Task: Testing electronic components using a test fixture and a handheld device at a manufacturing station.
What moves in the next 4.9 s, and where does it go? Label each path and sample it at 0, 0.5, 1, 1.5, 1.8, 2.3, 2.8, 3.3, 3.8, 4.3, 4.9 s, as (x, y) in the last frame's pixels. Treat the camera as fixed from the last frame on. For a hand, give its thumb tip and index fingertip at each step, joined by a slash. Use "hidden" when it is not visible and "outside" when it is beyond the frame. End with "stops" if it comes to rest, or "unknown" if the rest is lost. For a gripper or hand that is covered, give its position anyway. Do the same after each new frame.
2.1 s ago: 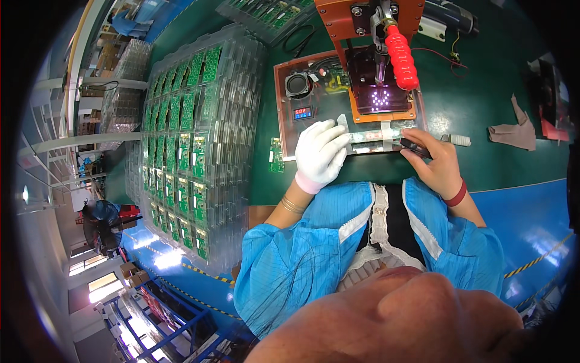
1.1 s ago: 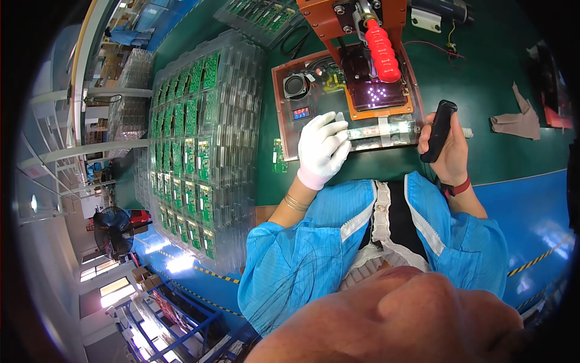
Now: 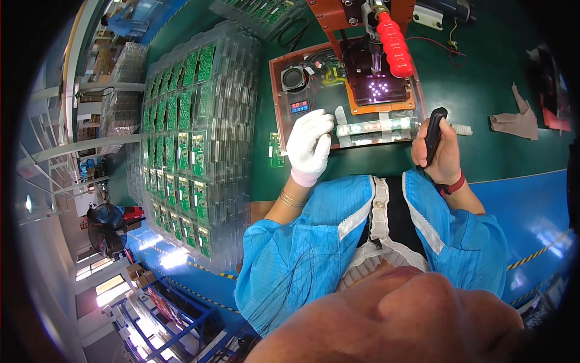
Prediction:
black handheld device: (433, 134) (430, 134) (427, 133) (425, 132) (424, 130) (435, 132) (462, 120) (436, 125) (434, 124) (450, 127) (516, 137)
right hand: (441, 116)/(420, 132) (436, 115)/(414, 120) unknown

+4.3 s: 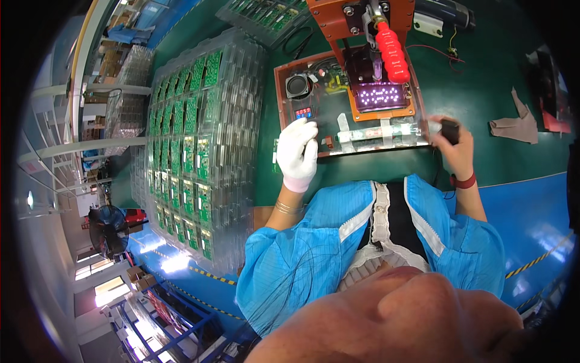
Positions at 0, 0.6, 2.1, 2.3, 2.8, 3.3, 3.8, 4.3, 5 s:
black handheld device: (449, 132) (513, 138) hidden hidden outside outside outside hidden hidden
red-handled clamp lever: (391, 53) (391, 53) hidden outside outside outside outside outside hidden
green circuit board: hidden hidden (383, 101) (393, 100) (285, 90) (204, 96) (205, 117) stops
green circuit board: (275, 156) (275, 156) (275, 156) (275, 156) (275, 156) (275, 156) (275, 156) (281, 145) (278, 154)
left hand: (313, 141)/(316, 129) (285, 139)/(267, 122) (361, 134)/(359, 109) (388, 131)/(383, 115) (359, 126)/(375, 122) (198, 112)/(198, 103) (277, 128)/(273, 115) (289, 159)/(275, 144) (280, 161)/(270, 146)
right hand: (434, 135)/(436, 116) (489, 123)/(499, 112) outside outside outside outside outside outside outside

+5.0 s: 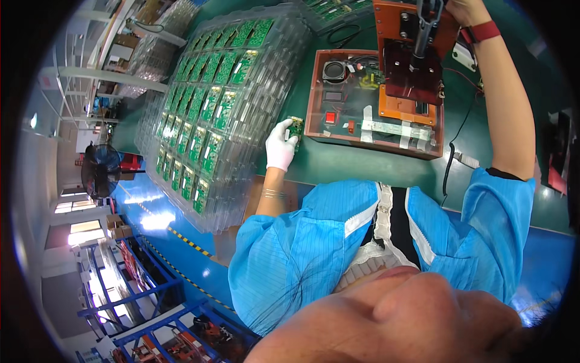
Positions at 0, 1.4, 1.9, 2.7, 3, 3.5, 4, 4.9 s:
green circuit board: (295, 132) (352, 62) stops
green circuit board: (260, 33) (260, 33) (260, 33) (260, 33) (260, 33) (260, 33) (260, 33) (318, 39)
stack of clear plastic trays of circuit boards: (217, 107) (217, 107) (217, 107) (220, 119) (216, 122) (219, 114) stops
left hand: (294, 140)/(289, 122) (300, 129)/(301, 116) (276, 194)/(279, 187) (259, 184)/(254, 174) (263, 193)/(259, 183) (269, 201)/(272, 192) (295, 66)/(295, 47) (298, 41)/(304, 26)

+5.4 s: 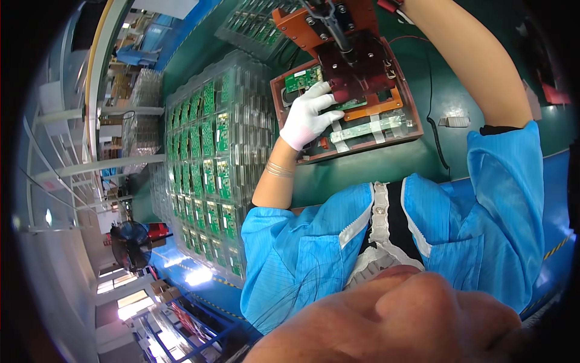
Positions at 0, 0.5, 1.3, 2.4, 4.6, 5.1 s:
black handheld device: hidden hidden hidden (392, 87) (435, 83) (438, 80)
red-handled clamp lever: hidden hidden hidden (352, 32) (364, 63) (364, 63)
green circuit board: (352, 103) (379, 97) (385, 98) hidden hidden hidden
left hand: (341, 119)/(344, 96) (367, 110)/(373, 91) (375, 125)/(373, 101) (301, 137)/(295, 118) unknown
right hand: outside outside outside (370, 81)/(345, 64) (432, 78)/(423, 69) (434, 77)/(426, 67)

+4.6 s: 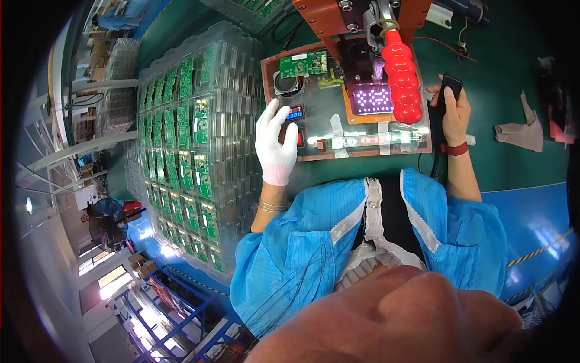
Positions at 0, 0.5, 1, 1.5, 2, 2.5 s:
right hand: (447, 89)/(439, 75) (450, 88)/(442, 74) (456, 87)/(448, 72) stops

